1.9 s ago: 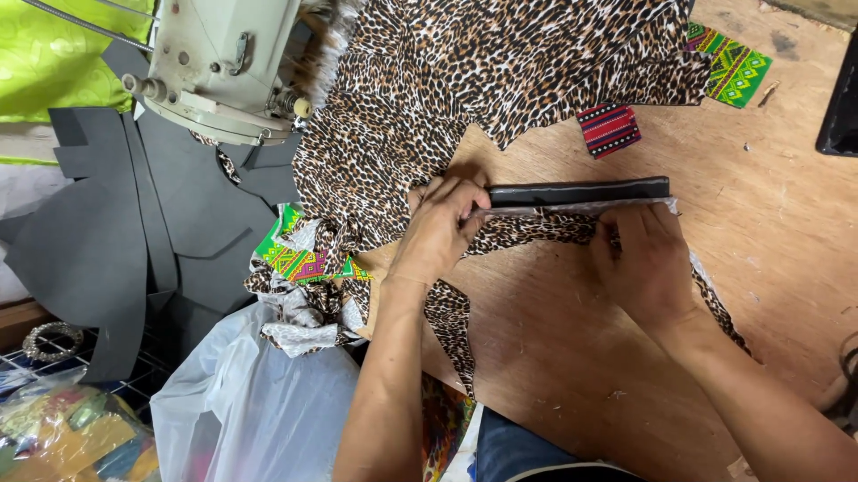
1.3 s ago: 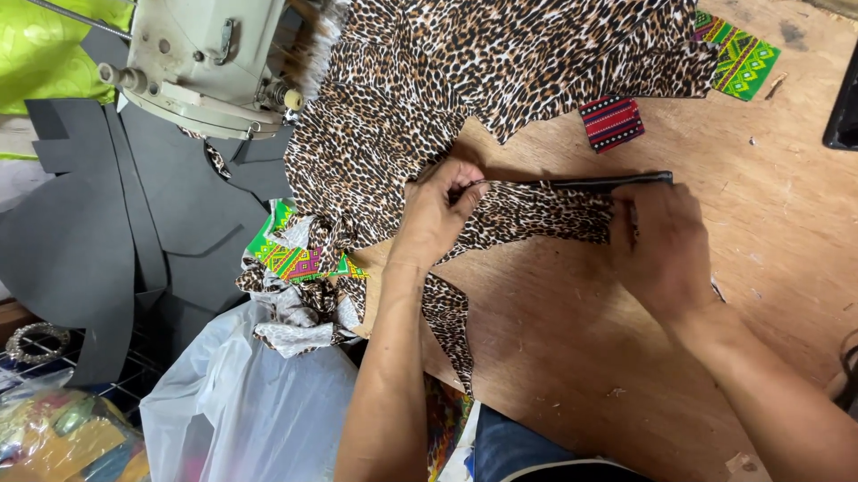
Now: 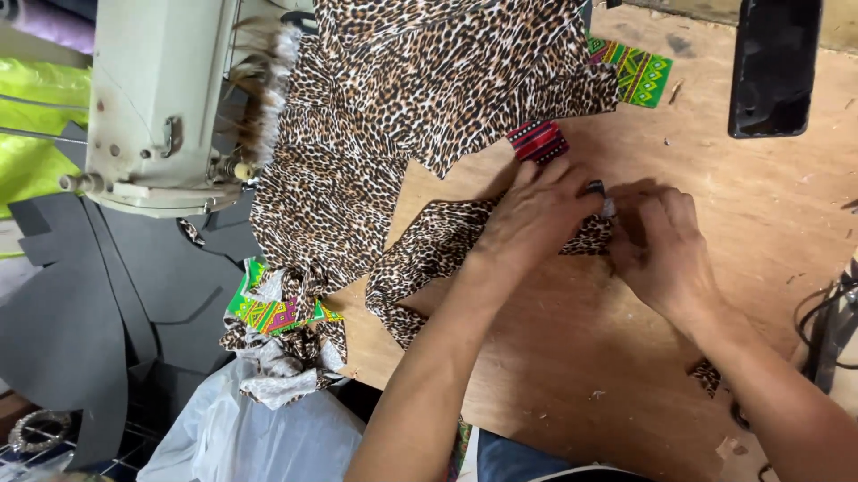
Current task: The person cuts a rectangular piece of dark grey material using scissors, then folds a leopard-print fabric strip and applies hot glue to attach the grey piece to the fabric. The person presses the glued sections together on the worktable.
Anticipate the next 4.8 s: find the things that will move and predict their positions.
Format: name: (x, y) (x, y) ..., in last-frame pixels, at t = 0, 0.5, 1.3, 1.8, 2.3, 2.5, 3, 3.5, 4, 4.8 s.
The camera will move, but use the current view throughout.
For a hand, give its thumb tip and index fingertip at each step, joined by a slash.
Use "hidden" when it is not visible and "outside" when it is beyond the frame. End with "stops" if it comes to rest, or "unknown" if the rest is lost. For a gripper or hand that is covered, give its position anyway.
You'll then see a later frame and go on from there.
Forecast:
leopard-print fabric strip: (469, 228) (551, 238) (554, 213) (548, 211) (508, 215) stops
left hand: (583, 219)/(592, 210) (580, 208)/(584, 202) (525, 166)/(561, 147) (506, 174)/(547, 143) (484, 201)/(471, 191) (474, 208)/(468, 203) (454, 199)/(446, 199) (488, 212)/(484, 204) (397, 214)/(393, 217) (418, 265)/(401, 271)
right hand: (627, 245)/(619, 198) (612, 209)/(608, 199) (611, 186)/(630, 196) (614, 174)/(622, 182) (534, 214)/(540, 207) (523, 240)/(532, 243) (524, 251)/(528, 240) (525, 259)/(525, 240) (526, 257)/(531, 247) (525, 254)/(525, 250)

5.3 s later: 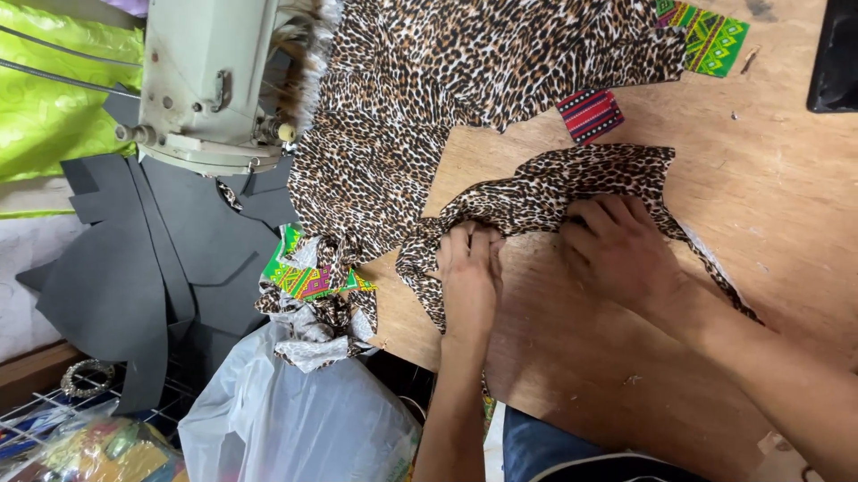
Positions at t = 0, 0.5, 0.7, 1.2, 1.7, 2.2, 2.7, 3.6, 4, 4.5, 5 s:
left hand: (501, 245)/(494, 245) (506, 228)/(482, 252) (517, 228)/(479, 250) (518, 237)/(471, 228) (510, 244)/(462, 220) (508, 240)/(465, 217) (511, 229)/(470, 221) (580, 225)/(522, 188) (540, 229)/(487, 194) (544, 227)/(522, 187) (528, 235)/(506, 192)
right hand: (564, 240)/(568, 232) (560, 248)/(558, 216) (556, 252)/(553, 227) (558, 261)/(563, 248) (658, 233)/(681, 202) (670, 208)/(671, 214) (676, 208)/(679, 213) (673, 207)/(683, 209) (674, 207)/(682, 207) (570, 221)/(588, 174) (547, 233)/(554, 179)

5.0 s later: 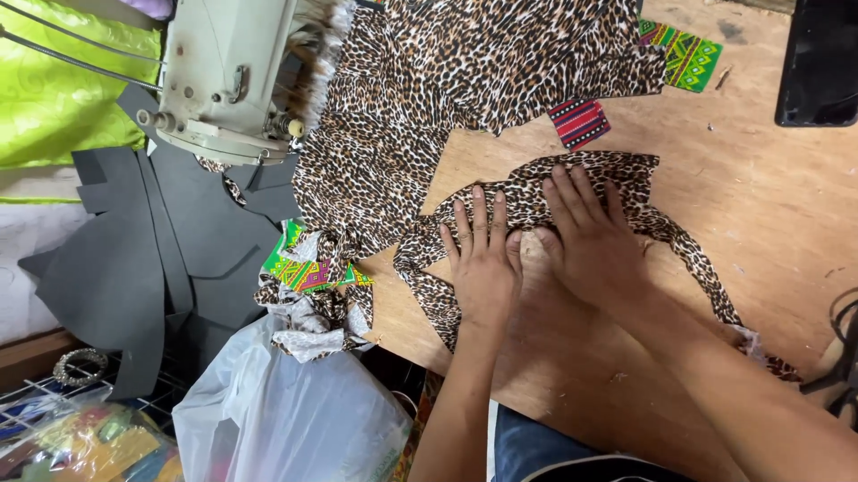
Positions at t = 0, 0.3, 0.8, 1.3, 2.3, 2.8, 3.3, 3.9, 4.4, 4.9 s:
leopard-print fabric strip: (543, 191) (550, 194) (551, 195) (554, 197) (562, 178) (513, 196) stops
yellow hot glue gun: hidden hidden hidden hidden hidden outside outside (748, 227) (732, 207) (726, 204)
left hand: (520, 233)/(499, 193) (502, 233)/(467, 199) (494, 232)/(464, 200) (497, 247)/(488, 240) (455, 207)/(447, 192) (426, 241)/(421, 235) (515, 259)/(515, 243) (828, 216)/(769, 224) (832, 178)/(769, 182) (810, 171)/(773, 190)
right hand: (537, 231)/(545, 181) (609, 220)/(636, 165) (614, 224)/(622, 179) (658, 230)/(662, 224) (666, 169)/(682, 151) outside unknown

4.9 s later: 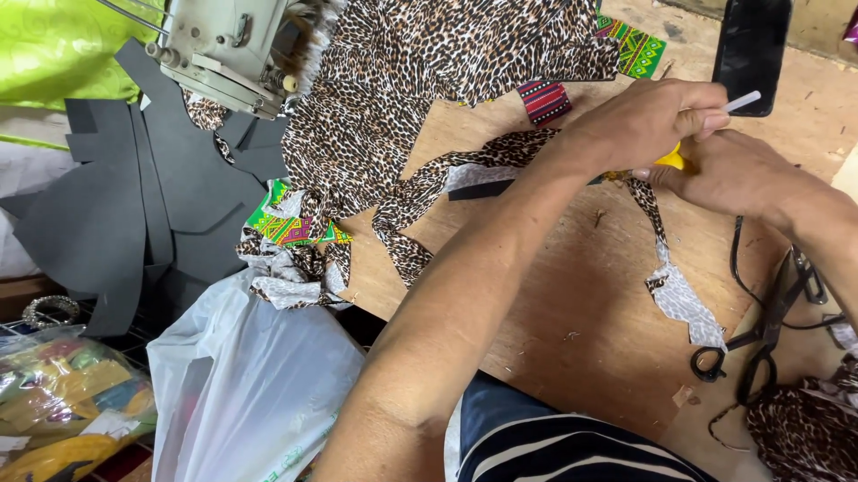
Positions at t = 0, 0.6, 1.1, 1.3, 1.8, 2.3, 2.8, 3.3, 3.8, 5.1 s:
yellow hot glue gun: (666, 158) (657, 159) (634, 162) (623, 163) (595, 166) (571, 166) (545, 166) (523, 171) (506, 172) (528, 174)
left hand: (726, 118)/(700, 137) (701, 119)/(675, 133) (676, 129)/(637, 132) (662, 130)/(624, 132) (630, 135)/(599, 143) (603, 135)/(572, 145) (570, 141)/(539, 151) (543, 144)/(515, 158) (512, 149)/(489, 157) (527, 152)/(515, 167)
right hand: (640, 177)/(677, 182) (625, 174)/(672, 177) (606, 181)/(649, 174) (597, 183)/(635, 172) (570, 186)/(606, 172) (552, 188)/(585, 168) (530, 189)/(566, 175) (505, 189)/(542, 178) (495, 190)/(526, 183) (513, 194)/(564, 196)

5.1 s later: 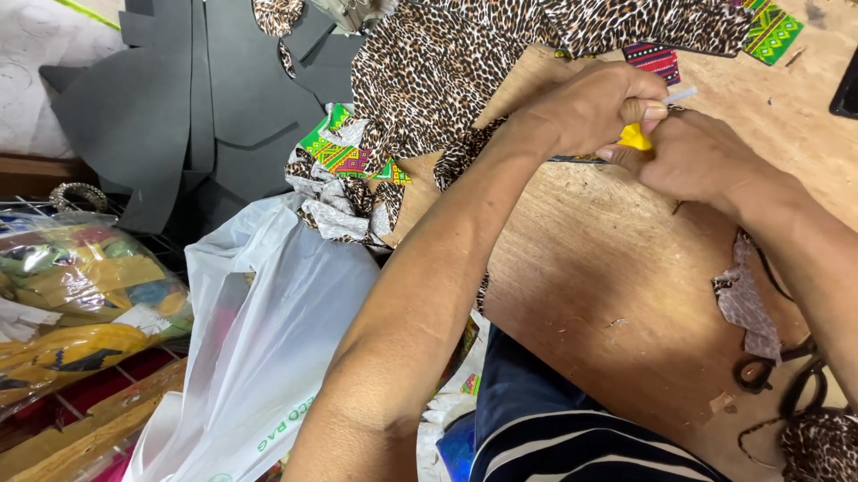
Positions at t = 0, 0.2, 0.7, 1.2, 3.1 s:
leopard-print fabric strip: (466, 150) (466, 150) (466, 150) (466, 150) (635, 110)
yellow hot glue gun: (633, 138) (645, 135) (693, 138) (723, 141) hidden
left hand: (642, 111)/(628, 125) (672, 110)/(648, 127) (727, 115)/(704, 128) (756, 123)/(730, 133) (554, 129)/(549, 121)
right hand: (606, 159)/(659, 171) (613, 152)/(677, 170) (682, 166)/(711, 164) (692, 163)/(746, 177) (842, 174)/(838, 152)

